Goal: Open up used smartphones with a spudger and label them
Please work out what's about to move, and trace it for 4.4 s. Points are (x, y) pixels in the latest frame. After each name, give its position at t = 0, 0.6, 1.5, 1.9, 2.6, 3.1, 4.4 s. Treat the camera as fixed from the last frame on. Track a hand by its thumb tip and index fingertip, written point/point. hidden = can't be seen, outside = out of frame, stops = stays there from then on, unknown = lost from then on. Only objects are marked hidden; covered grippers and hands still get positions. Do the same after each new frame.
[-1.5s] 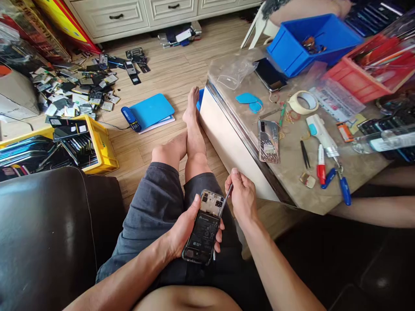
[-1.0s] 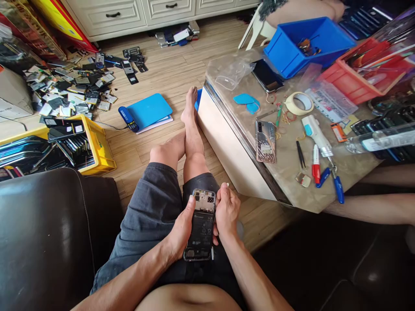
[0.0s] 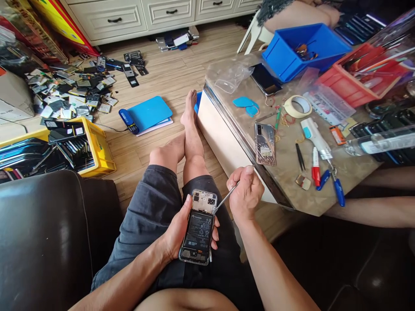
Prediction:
opened smartphone body: (199, 227) (200, 228) (199, 229) (201, 228) (196, 230) (190, 212) (180, 198)
metal spudger: (225, 199) (216, 207) (217, 205) (227, 192) (221, 196) (290, 176) (285, 148)
black phone battery: (198, 232) (199, 235) (198, 236) (201, 235) (196, 235) (191, 221) (188, 200)
left hand: (190, 195)/(218, 225) (194, 198)/(219, 219) (193, 199)/(218, 219) (194, 199)/(208, 204) (195, 200)/(198, 198) (184, 191)/(194, 192) (172, 177)/(187, 180)
right hand: (251, 166)/(236, 181) (235, 176)/(223, 192) (229, 183)/(219, 200) (230, 190)/(218, 208) (225, 196)/(213, 209) (314, 145)/(309, 149) (185, 201)/(187, 207)

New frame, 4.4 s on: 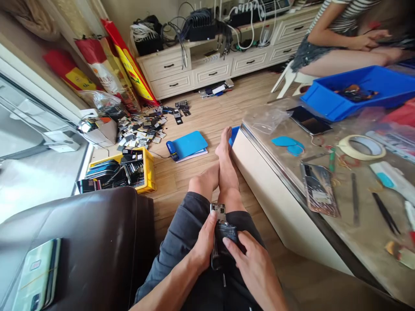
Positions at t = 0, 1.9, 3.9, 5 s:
opened smartphone body: (218, 232) (204, 214) hidden (246, 257)
cracked silver phone back cover: (320, 188) (313, 183) hidden (247, 255)
left hand: (212, 208)/(225, 214) (207, 200)/(216, 206) unknown
right hand: (225, 237)/(226, 245) (308, 196)/(324, 183) (250, 227)/(240, 215) (260, 215)/(263, 237)

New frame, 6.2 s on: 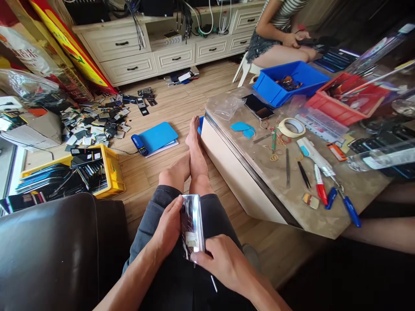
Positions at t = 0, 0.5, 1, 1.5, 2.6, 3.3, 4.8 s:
opened smartphone body: (193, 226) (188, 232) (195, 244) (197, 238) (211, 242) (214, 244) (215, 256)
cracked silver phone back cover: (191, 226) (186, 232) (195, 246) (197, 238) (212, 242) (214, 244) (216, 256)
right hand: (193, 253)/(203, 266) (189, 262)/(192, 274) (204, 207)/(204, 223) (211, 206)/(210, 222) (212, 197)/(206, 210) (213, 202)/(212, 213) (217, 214)/(226, 230)

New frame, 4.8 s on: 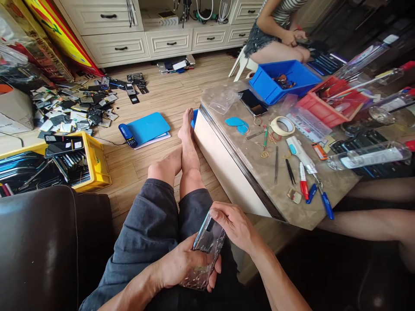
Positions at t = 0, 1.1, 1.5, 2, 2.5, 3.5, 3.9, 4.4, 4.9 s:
opened smartphone body: (205, 249) (205, 226) (204, 218) (198, 232) (196, 231) (197, 218) (178, 206) (199, 217) (211, 212)
cracked silver phone back cover: (206, 249) (205, 226) (204, 218) (198, 232) (195, 237) (193, 227) (178, 206) (199, 217) hidden
rubber band: hidden (267, 153) hidden hidden hidden hidden (200, 214) (216, 225) hidden
right hand: (209, 208)/(216, 224) (275, 145)/(273, 144) (256, 169)/(255, 170) (218, 205)/(221, 215) (215, 244)/(201, 231) (198, 231)/(190, 221) (217, 224)/(210, 212) (245, 211)/(227, 206) (187, 253)/(186, 223)

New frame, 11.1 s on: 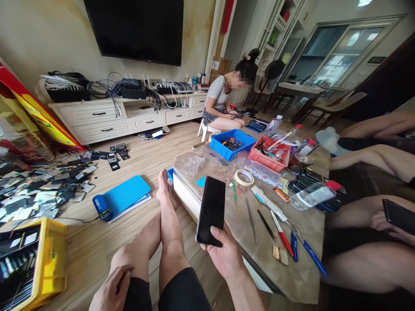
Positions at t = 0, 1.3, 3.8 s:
black smartphone: (211, 211) (199, 235) hidden
left hand: (127, 272)/(133, 270) (130, 272)/(136, 270) outside
right hand: (211, 226)/(209, 212) (220, 225)/(182, 232) unknown

